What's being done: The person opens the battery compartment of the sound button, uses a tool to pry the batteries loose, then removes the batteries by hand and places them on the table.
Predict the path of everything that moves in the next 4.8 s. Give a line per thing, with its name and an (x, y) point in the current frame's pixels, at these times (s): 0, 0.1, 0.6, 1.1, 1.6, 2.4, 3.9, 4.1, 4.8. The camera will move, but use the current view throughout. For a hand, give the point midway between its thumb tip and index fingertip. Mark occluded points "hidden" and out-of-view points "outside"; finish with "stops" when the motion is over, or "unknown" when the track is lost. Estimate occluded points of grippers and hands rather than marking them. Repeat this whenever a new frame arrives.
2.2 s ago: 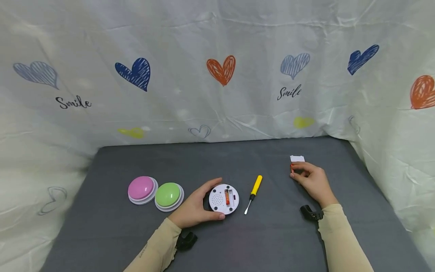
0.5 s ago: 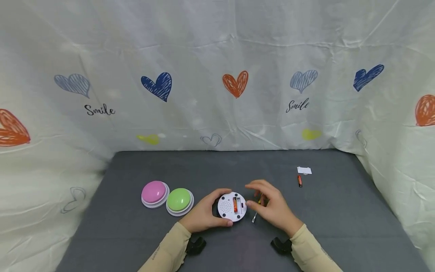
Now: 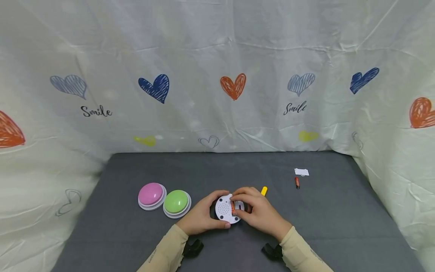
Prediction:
orange battery: (233, 207) (233, 207) (233, 207) (234, 207) (236, 204) (238, 203) (304, 180) (306, 182) (304, 184)
right hand: (218, 204) (218, 204) (218, 205) (219, 204) (221, 201) (222, 199) (286, 177) (288, 179) (286, 181)

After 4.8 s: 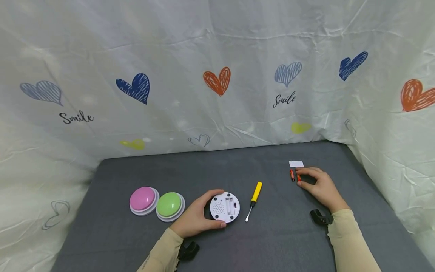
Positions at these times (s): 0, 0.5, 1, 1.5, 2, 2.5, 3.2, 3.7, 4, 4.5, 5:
black sound button with white base: (225, 207) (225, 207) (225, 207) (224, 207) (224, 208) (224, 207) (226, 204) (230, 185) (231, 174) (231, 163) (232, 163)
left hand: (213, 205) (213, 205) (213, 205) (213, 205) (213, 204) (213, 205) (214, 202) (217, 184) (217, 173) (217, 164) (218, 162)
right hand: (280, 176) (280, 175) (279, 170) (247, 181) (223, 199) (214, 208) (216, 201) (220, 184) (220, 172) (221, 162) (223, 162)

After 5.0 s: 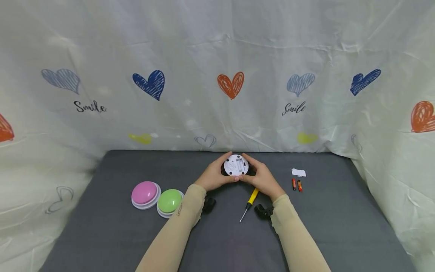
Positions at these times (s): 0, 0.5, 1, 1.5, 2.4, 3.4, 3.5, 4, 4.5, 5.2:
green sound button with white base: (171, 202) (171, 202) (171, 202) (173, 203) (181, 206) (225, 209) (229, 210) (232, 210) (230, 210) (229, 206)
left hand: (222, 163) (209, 171) (169, 180) (161, 190) (173, 195) (214, 204) (217, 204) (219, 206) (215, 207) (215, 204)
right hand: (227, 164) (228, 160) (194, 173) (167, 197) (170, 199) (211, 205) (215, 206) (220, 205) (219, 205) (221, 196)

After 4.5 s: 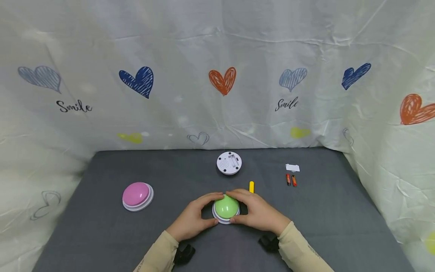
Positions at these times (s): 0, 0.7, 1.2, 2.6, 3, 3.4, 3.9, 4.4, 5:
left hand: (210, 206) (210, 204) (208, 197) (210, 208) (212, 206) (211, 208) (212, 211) (211, 208) (210, 205)
right hand: (214, 204) (216, 195) (215, 195) (213, 198) (214, 198) (212, 204) (210, 209) stops

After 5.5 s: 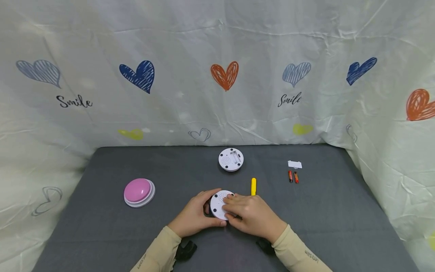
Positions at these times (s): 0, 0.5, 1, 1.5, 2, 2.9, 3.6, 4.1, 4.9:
white battery cover: (224, 212) (222, 212) (222, 210) (223, 207) (226, 199) (273, 174) stops
right hand: (212, 210) (211, 212) (211, 212) (214, 209) (217, 200) (260, 172) (259, 174) (245, 178) (238, 190)

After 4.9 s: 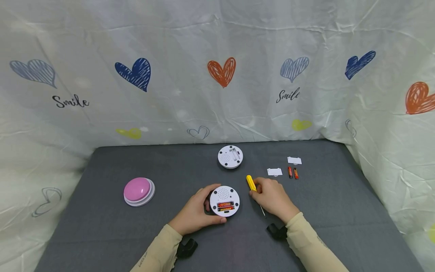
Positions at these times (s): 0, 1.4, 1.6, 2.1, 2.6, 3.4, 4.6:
yellow-handled screwdriver: (255, 192) (245, 187) (248, 186) (250, 184) (255, 182) (254, 183) (248, 185)
left hand: (211, 199) (210, 197) (210, 197) (210, 197) (212, 198) (204, 189) (209, 195)
right hand: (238, 187) (231, 184) (234, 182) (237, 180) (242, 178) (242, 178) (235, 182)

